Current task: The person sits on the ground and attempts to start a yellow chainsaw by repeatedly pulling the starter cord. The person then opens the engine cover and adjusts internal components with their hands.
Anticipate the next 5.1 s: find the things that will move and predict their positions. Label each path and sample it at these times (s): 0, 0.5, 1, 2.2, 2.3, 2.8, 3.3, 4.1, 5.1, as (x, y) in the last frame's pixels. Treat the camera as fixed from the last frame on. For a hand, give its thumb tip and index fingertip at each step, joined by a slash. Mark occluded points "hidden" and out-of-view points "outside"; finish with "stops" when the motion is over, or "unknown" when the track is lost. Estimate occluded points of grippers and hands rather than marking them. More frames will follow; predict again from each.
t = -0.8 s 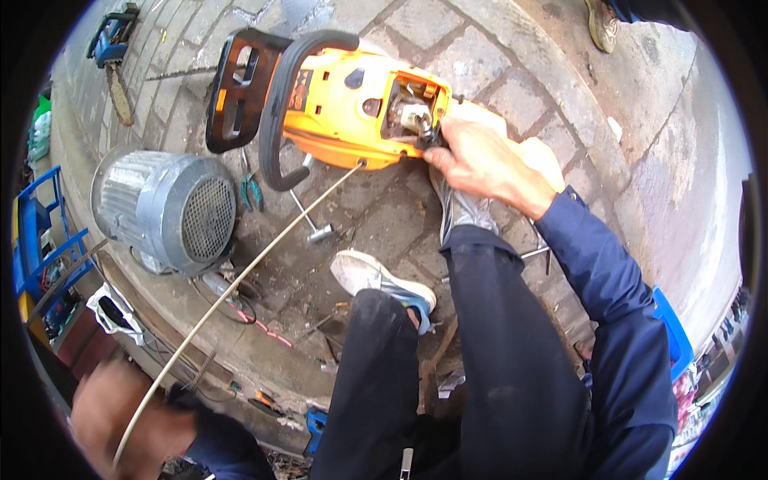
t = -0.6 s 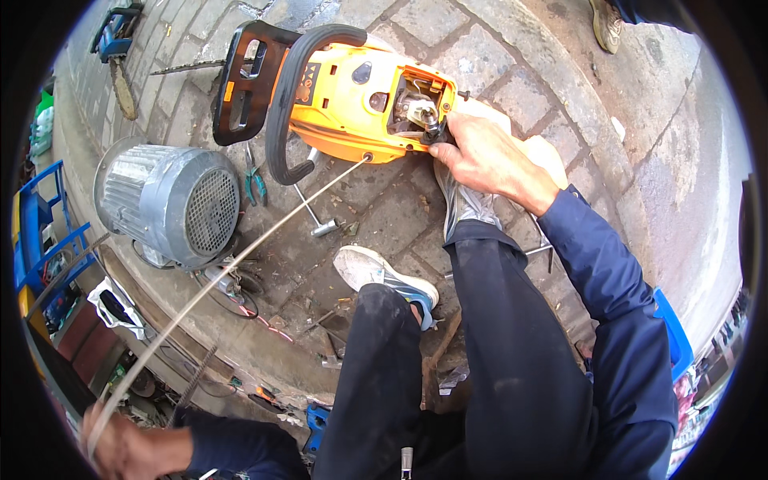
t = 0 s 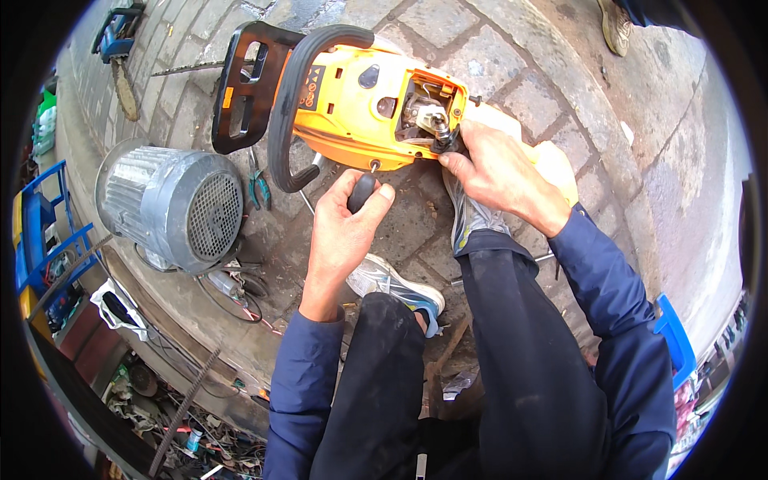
yellow chainsaw: (366, 106) (366, 104) (368, 105) (369, 105) (367, 105) (371, 107) (379, 99) (370, 105) (350, 107)
spark plug: (440, 130) (441, 126) (427, 129) (427, 123) (425, 122) (440, 132) hidden hidden (426, 130)
black spark plug cap: (446, 143) (448, 138) (438, 135) (438, 130) (436, 130) (447, 145) hidden hidden (437, 144)
left hand: (388, 187)/(378, 198) (388, 188)/(380, 193) (390, 187)/(382, 190) (395, 185)/(389, 184) (394, 184)/(387, 185) (395, 186)/(388, 190) (404, 189)/(392, 157) (426, 168)/(409, 153) (374, 198)/(355, 168)
right hand: (449, 157)/(467, 151) (446, 156)/(462, 137) (436, 154)/(456, 135) (439, 152)/(455, 135) (439, 151)/(455, 135) (444, 164)/(459, 150) (473, 139)/(474, 130) (456, 139)/(474, 122) (446, 160)/(447, 146)

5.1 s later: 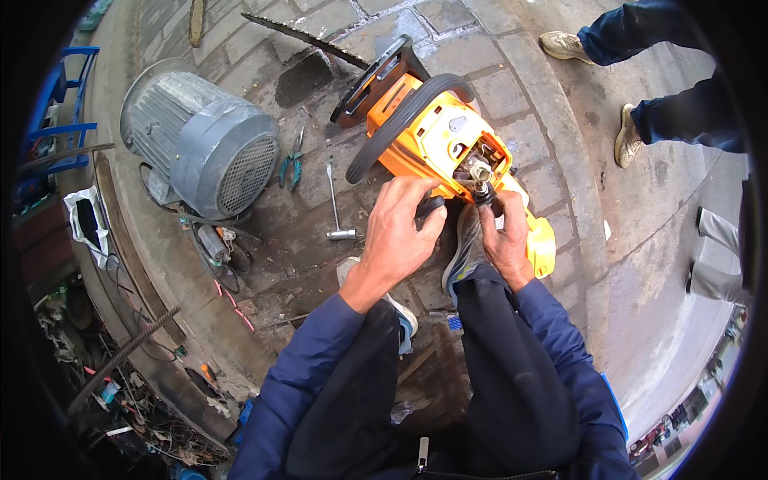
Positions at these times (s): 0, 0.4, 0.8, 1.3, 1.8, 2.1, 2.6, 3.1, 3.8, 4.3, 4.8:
spark plug: (480, 180) (467, 192) (465, 200) (469, 204) (463, 192) (463, 191) (455, 191) (461, 192) (448, 204) (376, 222) (366, 227)
black spark plug cap: (484, 193) (478, 196) (478, 202) (478, 208) (472, 196) (471, 195) (471, 197) (472, 198) (472, 195) (489, 196) (505, 182)
left hand: (436, 212)/(432, 184) (463, 200)/(468, 182) (463, 209)/(465, 193) (468, 212)/(470, 196) (462, 197)/(465, 186) (462, 195)/(464, 184) (463, 191)/(453, 186) (465, 195)/(457, 186) (454, 200)/(436, 197) (380, 228)/(372, 219) (371, 233)/(364, 222)
right hand: (484, 208)/(492, 197) (485, 208)/(488, 192) (495, 195)/(483, 207) (484, 193)/(478, 212) (478, 181)/(485, 207) (476, 180)/(487, 209) (476, 182)/(477, 203) (476, 182)/(476, 203) (477, 182)/(484, 205) (501, 181)/(489, 209) (508, 211)/(505, 228)

